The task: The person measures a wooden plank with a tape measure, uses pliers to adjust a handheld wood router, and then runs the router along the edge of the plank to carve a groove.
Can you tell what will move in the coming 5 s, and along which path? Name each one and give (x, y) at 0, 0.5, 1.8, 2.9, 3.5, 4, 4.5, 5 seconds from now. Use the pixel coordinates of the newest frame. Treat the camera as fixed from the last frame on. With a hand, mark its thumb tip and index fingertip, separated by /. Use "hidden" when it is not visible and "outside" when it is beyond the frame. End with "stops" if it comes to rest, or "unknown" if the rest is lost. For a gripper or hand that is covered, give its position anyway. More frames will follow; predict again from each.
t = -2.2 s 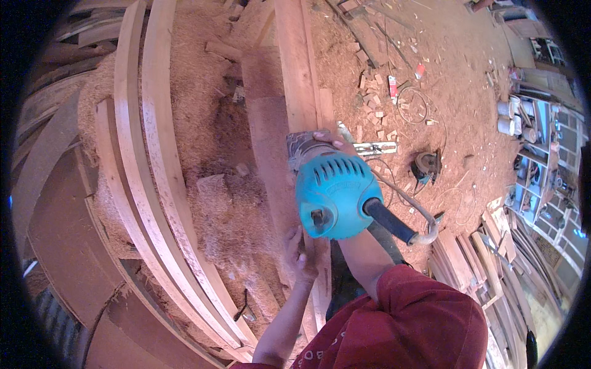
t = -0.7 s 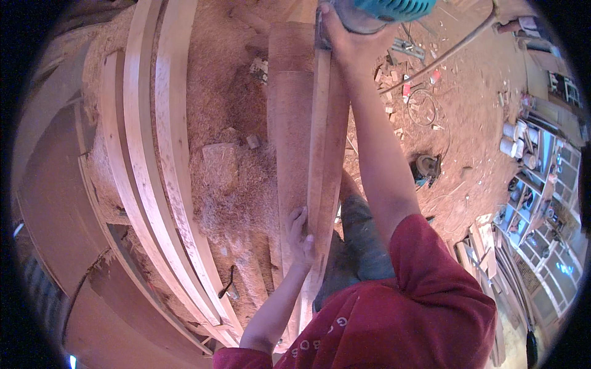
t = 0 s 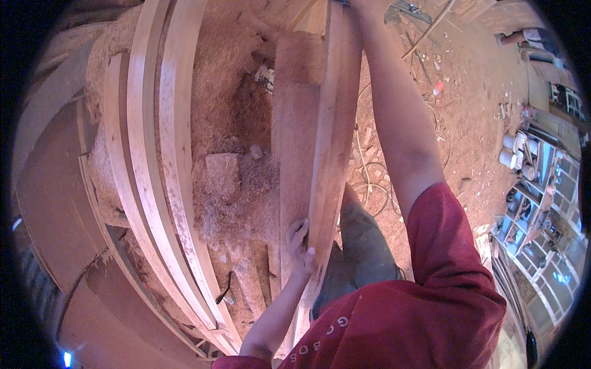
teal handheld wood router: (344, 3) (369, 21) (360, 22) outside outside outside outside outside
left hand: (312, 248)/(306, 223) (306, 247)/(304, 221) (328, 243)/(298, 223) (333, 253)/(302, 231) stops
right hand: outside (332, 8)/outside (311, 37)/(369, 13) outside outside unknown

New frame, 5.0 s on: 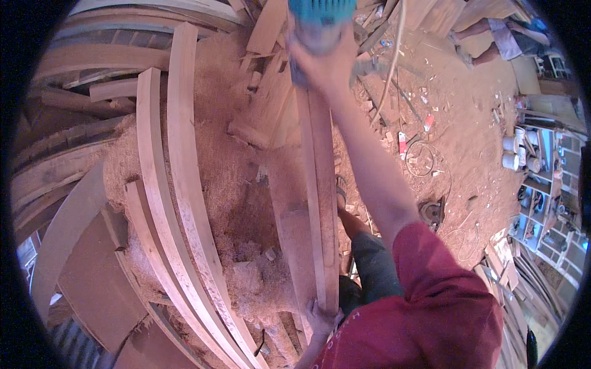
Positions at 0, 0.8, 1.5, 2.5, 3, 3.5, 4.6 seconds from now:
teal handheld wood router: (319, 30) (340, 81) (314, 8) (292, 19) (372, 42) (450, 87) (427, 290)
left hand: (342, 311)/(315, 300) (343, 311)/(318, 302) (342, 310)/(320, 304) (342, 314)/(319, 306) (345, 316)/(319, 306) (348, 313)/(321, 303) (336, 358)/(320, 356)
right hand: (286, 43)/(330, 16) (294, 103)/(321, 79) (286, 3)/outside outside outside (437, 77)/(431, 61) (421, 295)/(423, 275)

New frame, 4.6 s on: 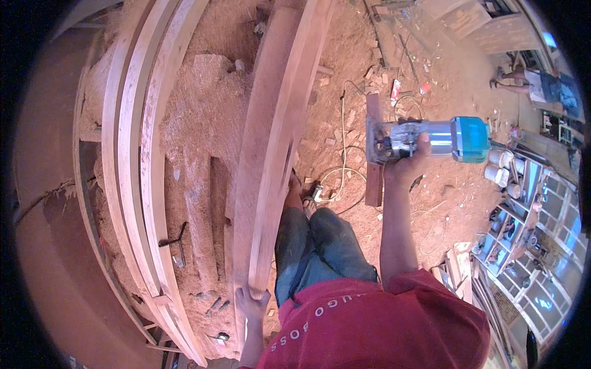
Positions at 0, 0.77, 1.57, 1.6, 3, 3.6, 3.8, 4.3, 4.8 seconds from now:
teal handheld wood router: (429, 140) (408, 263) (288, 324) (285, 326) (273, 318) (273, 294) (269, 284) (263, 332) (271, 307)
left hand: (267, 292)/(247, 283) (264, 317)/(239, 315) (265, 324)/(248, 314) (263, 325)/(248, 315) (249, 331)/(250, 318) stops
right hand: (424, 135)/(422, 123) (396, 269)/(407, 245) (267, 326)/(279, 318) (264, 327)/(275, 319) (248, 308)/(263, 307) (247, 291)/(276, 291) (248, 283)/(280, 280) (246, 318)/(263, 311) (247, 303)/(266, 300)

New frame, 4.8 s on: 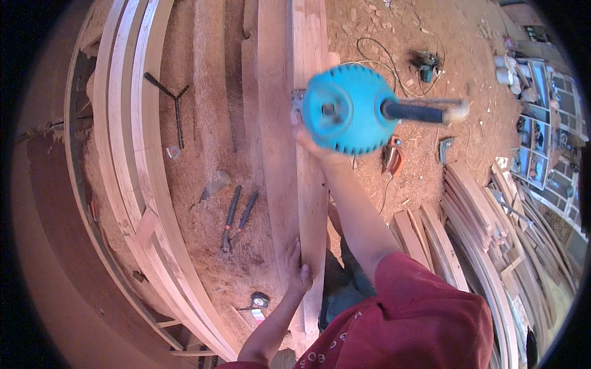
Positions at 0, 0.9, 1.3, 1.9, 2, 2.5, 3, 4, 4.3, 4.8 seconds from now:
teal handheld wood router: (342, 110) (335, 39) (330, 210) (342, 88) (342, 70) (334, 7) outside outside outside outside
right hand: (291, 120)/(328, 91) (289, 71)/(337, 44) (295, 173)/(310, 148) (291, 102)/(306, 78) (291, 85)/(308, 62) (288, 24)/(336, 3) outside outside outside outside

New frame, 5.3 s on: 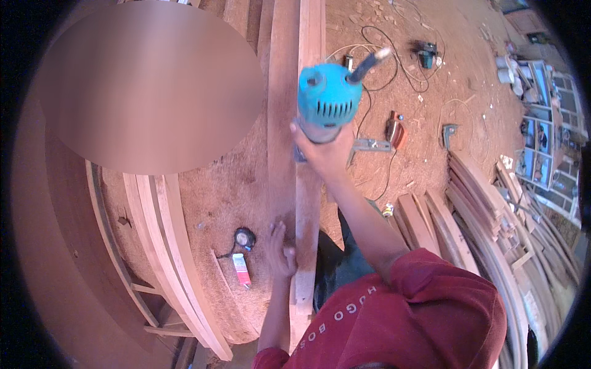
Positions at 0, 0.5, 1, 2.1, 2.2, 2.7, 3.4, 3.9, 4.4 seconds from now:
teal handheld wood router: (325, 109) (324, 229) (325, 225) (327, 92) (325, 85) (317, 52) (317, 245) (333, 178) (333, 97)
left hand: (295, 248)/(282, 226) (301, 281)/(292, 259) stops
right hand: (292, 128)/(328, 107) (325, 222)/(312, 207) (322, 212)/(322, 194) (290, 105)/(329, 88) (289, 98)/(333, 80) (296, 39)/(335, 20) (303, 212)/(310, 190) (310, 173)/(320, 155) (292, 112)/(329, 90)

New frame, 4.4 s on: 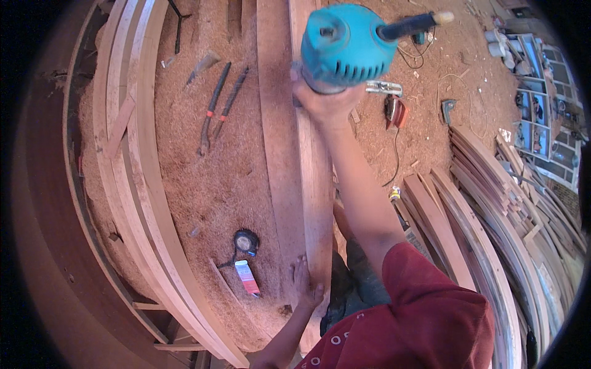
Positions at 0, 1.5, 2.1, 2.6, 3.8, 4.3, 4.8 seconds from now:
teal handheld wood router: (340, 55) (327, 243) (323, 289) (325, 213) (337, 269) (339, 158) (339, 212)
left hand: (322, 284)/(304, 262) (296, 277)/(295, 254) (306, 292)/(304, 280) (310, 298)/(301, 275) (314, 298)/(310, 278) (318, 297)/(309, 275) (309, 296)/(309, 275)
right hand: (291, 78)/(334, 48) (299, 262)/(334, 226) (312, 274)/(329, 250) (295, 226)/(329, 196) (307, 267)/(338, 246) (298, 178)/(350, 145) (306, 228)/(353, 192)

